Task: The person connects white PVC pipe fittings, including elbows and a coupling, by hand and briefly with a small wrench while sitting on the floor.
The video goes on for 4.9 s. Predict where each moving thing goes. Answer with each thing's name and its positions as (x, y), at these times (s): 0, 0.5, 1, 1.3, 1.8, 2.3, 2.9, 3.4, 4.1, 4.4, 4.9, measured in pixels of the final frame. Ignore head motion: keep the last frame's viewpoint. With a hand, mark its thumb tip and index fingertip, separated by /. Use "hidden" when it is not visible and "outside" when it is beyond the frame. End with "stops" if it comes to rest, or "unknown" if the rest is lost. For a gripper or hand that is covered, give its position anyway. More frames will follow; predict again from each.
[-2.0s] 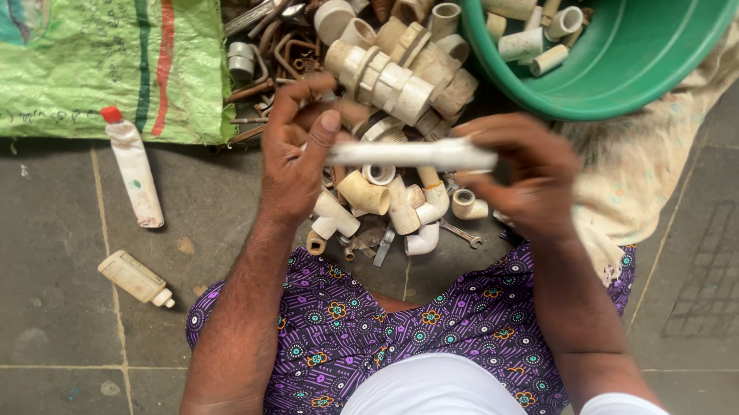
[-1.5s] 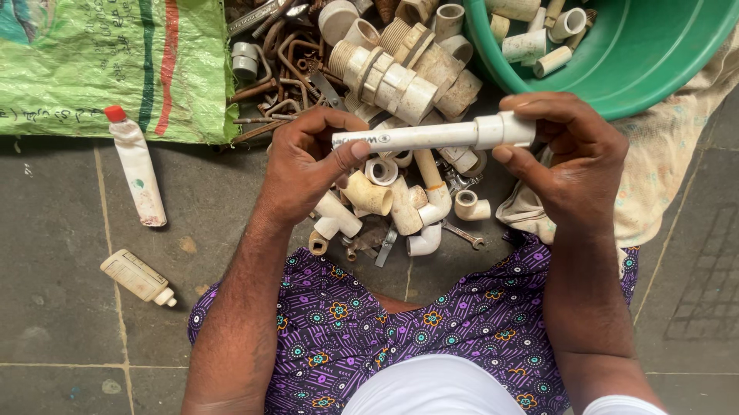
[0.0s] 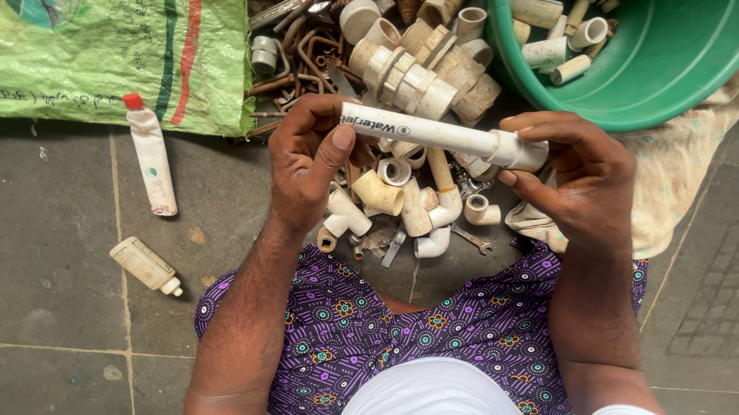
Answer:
white PVC pipe with coupling: (445, 136) (443, 136) (463, 149) (441, 216) (485, 217) (540, 211) outside outside stops
left hand: (349, 131)/(354, 114) (374, 145)/(362, 118) (367, 111)/(364, 80) (356, 98)/(368, 94) (408, 95)/(404, 62) (443, 57)/outside (418, 73)/(421, 58) (411, 97)/(416, 87) (414, 131)/(406, 116) (423, 130)/(419, 117) (424, 121)/(416, 105)
right hand: (502, 178)/(523, 139) (509, 175)/(533, 133) (517, 169)/(547, 131) (481, 207)/(505, 168) (543, 171)/(572, 125) (556, 173)/(597, 121) (648, 2)/outside (562, 100)/(563, 81) (468, 182)/(469, 161) (443, 211)/(442, 200) (444, 245)/(433, 215)

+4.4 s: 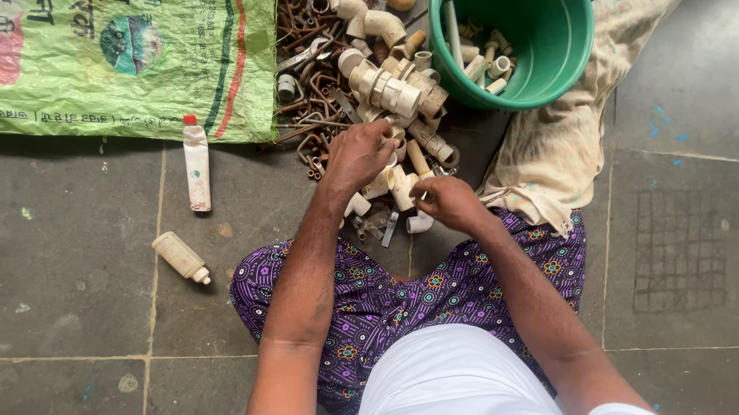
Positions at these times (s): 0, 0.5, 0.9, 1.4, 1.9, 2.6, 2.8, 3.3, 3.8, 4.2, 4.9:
white PVC elbow: (420, 222) (415, 223) (414, 224) (434, 175) (426, 167) (437, 153) (434, 154) (432, 217) (421, 224) (430, 221) (425, 162)
left hand: (393, 141)/(389, 136) (393, 131)/(387, 125) (396, 131)/(388, 127) (418, 186)/(428, 164) (419, 187)/(406, 165) (416, 180)/(417, 147) (421, 176)/(423, 145) (414, 176)/(411, 160) (409, 156)/(405, 142) (404, 147)/(406, 140) (427, 182)/(432, 149)
right hand: (416, 201)/(414, 195) (423, 239)/(411, 217) (419, 235)/(418, 217) (442, 207)/(440, 170) (438, 203)/(435, 166) (446, 180)/(457, 155) (441, 182)/(452, 156) (432, 228)/(430, 211) (428, 242)/(419, 218) (431, 239)/(426, 215) (451, 156)/(425, 165)

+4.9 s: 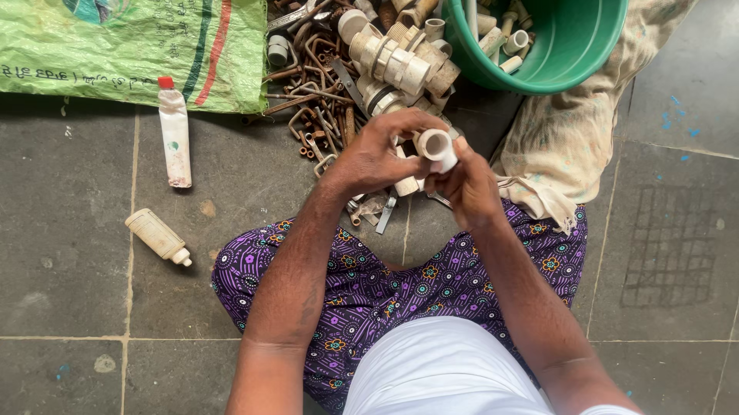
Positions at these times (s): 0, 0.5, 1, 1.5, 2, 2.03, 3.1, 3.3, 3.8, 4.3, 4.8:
white PVC elbow: (438, 150) (423, 137) (422, 137) (420, 140) (421, 149) (422, 150) (431, 153) (433, 153) (434, 152) (431, 156) (434, 159)
small steel wrench: (439, 198) (438, 204) (437, 208) (437, 211) (482, 178) (484, 178) (474, 179) (461, 181) (460, 197) stops
left hand: (436, 170)/(445, 134) (428, 155)/(431, 119) (428, 155)/(429, 117) (428, 160)/(428, 123) (422, 167)/(431, 132) (422, 167)/(432, 132) (430, 175)/(439, 136) (437, 174)/(441, 136) (454, 165)/(424, 146) (450, 159)/(442, 126) (455, 168)/(446, 130)
right hand: (464, 141)/(434, 148) (414, 214)/(408, 204) (410, 225)/(402, 204) (442, 216)/(447, 209) (494, 192)/(492, 176) (496, 191)/(496, 176) (488, 199)/(489, 187) (469, 203)/(472, 192) (457, 208)/(454, 192) (460, 230)/(459, 203) (466, 216)/(456, 194)

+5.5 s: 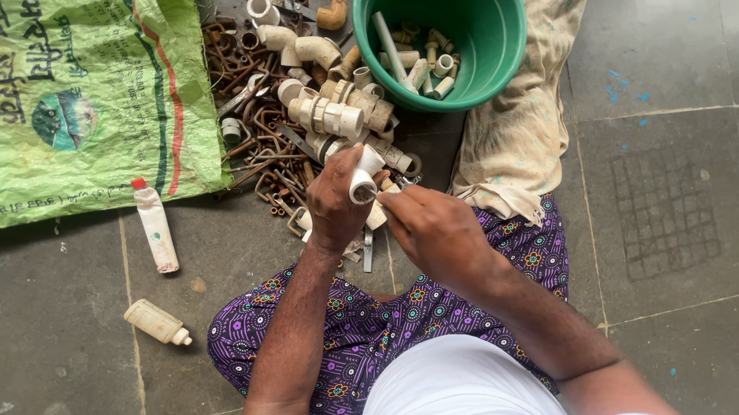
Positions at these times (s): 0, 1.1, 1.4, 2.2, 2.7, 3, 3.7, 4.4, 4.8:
white PVC elbow: (365, 175) (358, 172) (353, 162) (354, 155) (332, 145) (330, 152) (321, 143) (314, 140) (337, 145)
small steel wrench: (379, 195) (385, 204) (434, 140) (372, 136) (383, 139) (384, 154) (392, 171) (380, 179) (350, 172)
left hand: (387, 175)/(358, 146) (378, 173)/(352, 153) (377, 175)/(358, 150) (358, 161)/(343, 141) (348, 160)/(334, 141) (342, 158)/(323, 139) (302, 137)/(321, 132) (318, 137)/(318, 127) (327, 142)/(332, 126)
right hand: (386, 217)/(381, 198) (398, 225)/(394, 212) (453, 159)/(449, 140) (381, 161)/(379, 139) (401, 150)/(402, 131) (390, 166)/(385, 154) (372, 183)/(366, 176) (369, 191)/(368, 190) (359, 178)/(342, 134)

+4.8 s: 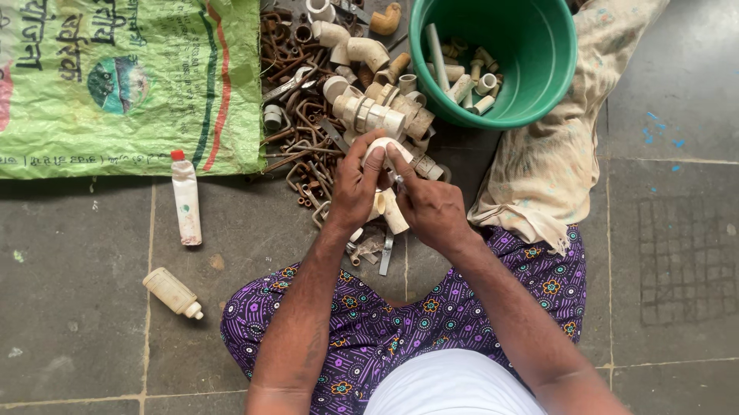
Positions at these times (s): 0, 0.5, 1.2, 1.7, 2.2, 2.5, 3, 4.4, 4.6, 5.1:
white PVC elbow: (387, 153) (396, 154) (412, 171) (394, 165) (382, 183) (384, 195) (404, 209) (376, 186) (375, 189) (388, 199)
small steel wrench: (396, 182) (450, 172) (467, 174) (430, 237) (434, 245) (429, 239) stops
left hand: (379, 149)/(384, 134) (385, 158)/(385, 135) (419, 190)/(415, 157) (384, 163)/(391, 146) (359, 156)/(391, 157) (373, 160)/(397, 173) (406, 181)/(410, 196) (370, 154)/(390, 177) (369, 153)/(390, 179) (390, 171)/(391, 188)
right hand: (402, 189)/(394, 144) (427, 171)/(416, 154) (436, 190)/(436, 172) (430, 244)/(433, 237) (440, 241)/(441, 227) (439, 202)/(441, 187) (422, 205)/(418, 197) (411, 195)/(408, 178) (403, 197)/(401, 173) (395, 219)/(394, 191)

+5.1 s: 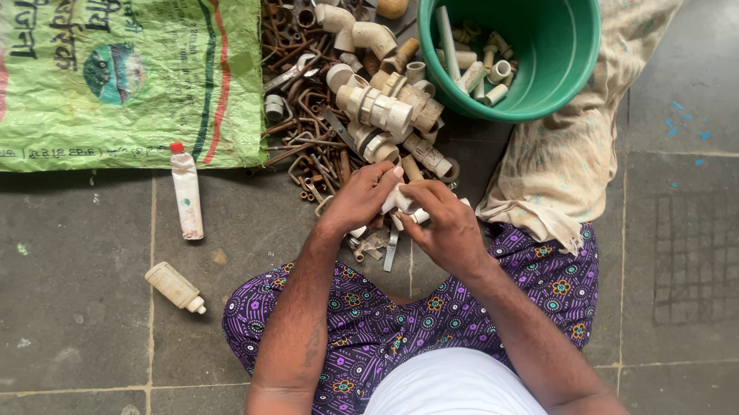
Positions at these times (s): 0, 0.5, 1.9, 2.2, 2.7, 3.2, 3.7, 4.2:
white PVC elbow: (395, 197) (421, 185) (431, 163) (439, 158) (425, 162) (501, 81) (472, 96) (472, 96)
left hand: (397, 168)/(398, 186) (414, 199)/(418, 171) (396, 164)/(396, 149) (401, 162)/(391, 143) (415, 181)/(408, 140) (389, 155)/(381, 146) (387, 153)/(378, 145) (386, 150)/(376, 142)
right hand: (401, 219)/(402, 190) (422, 205)/(439, 163) (441, 177)/(440, 152) (456, 169)/(452, 147) (432, 184)/(441, 150) (499, 91)/(512, 67) (480, 127)/(481, 120) (465, 165)/(466, 156)

